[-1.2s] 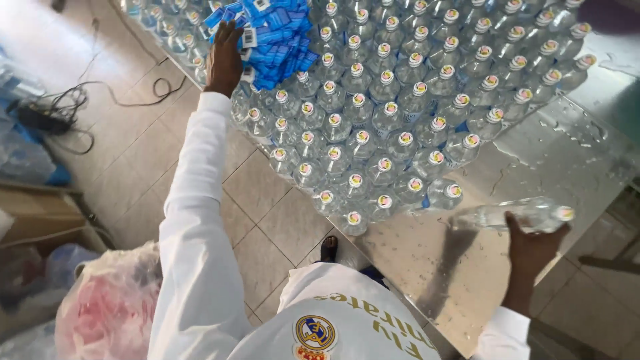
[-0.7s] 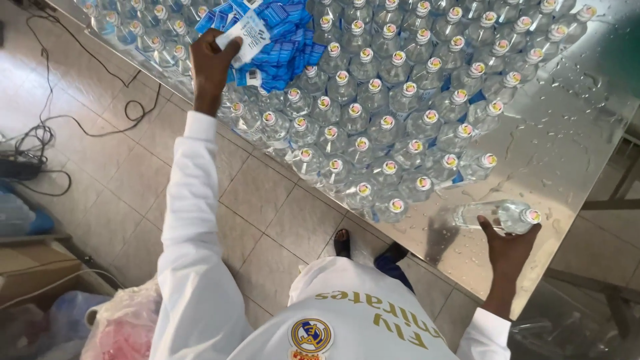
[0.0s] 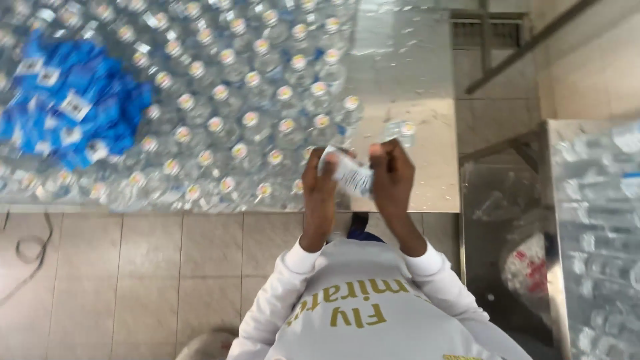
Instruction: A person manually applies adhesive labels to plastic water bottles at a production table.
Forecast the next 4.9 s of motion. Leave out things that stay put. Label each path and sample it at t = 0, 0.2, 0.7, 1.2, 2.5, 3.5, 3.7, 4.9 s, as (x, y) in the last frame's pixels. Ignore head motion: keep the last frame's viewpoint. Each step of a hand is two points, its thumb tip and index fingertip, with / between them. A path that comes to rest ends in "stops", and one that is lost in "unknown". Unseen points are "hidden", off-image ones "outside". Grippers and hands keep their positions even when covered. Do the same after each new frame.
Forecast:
clear plastic water bottle: (398, 134) (398, 134) (398, 134) (398, 134) (398, 134) (399, 143) (398, 143) (389, 154)
blue and white label sleeve: (348, 174) (361, 161) (425, 161) (405, 141) (405, 129) (404, 123) (405, 123) hidden
left hand: (334, 156)/(342, 151) (321, 201)/(359, 161) (423, 162)/(411, 145) (406, 150)/(392, 144) (398, 123)/(396, 120) (399, 120)/(395, 112) (395, 118)/(395, 109) (382, 123)/(396, 118)
right hand: (376, 145)/(374, 157) (366, 163)/(369, 176) (466, 136)/(453, 159) (418, 153)/(423, 131) (436, 138)/(429, 136) (422, 125)/(420, 115) (422, 125)/(417, 116) (404, 152)/(413, 127)

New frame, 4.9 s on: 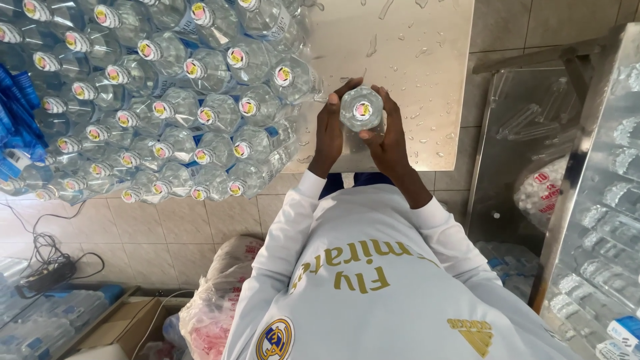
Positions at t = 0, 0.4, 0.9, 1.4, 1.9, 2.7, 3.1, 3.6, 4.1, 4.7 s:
clear plastic water bottle: (361, 113) (359, 112) (364, 110) (372, 95) (372, 95) hidden hidden hidden hidden hidden
left hand: (331, 96)/(357, 79) (329, 96)/(356, 75) (329, 119)/(337, 88) (330, 179)/(327, 152) (103, 357)/(119, 293) (62, 315)/(16, 297) outside outside outside outside
right hand: (361, 134)/(382, 89) (352, 139)/(382, 88) (352, 137)/(380, 82) (383, 146)/(419, 107) (174, 318)/(136, 310) outside outside outside outside outside

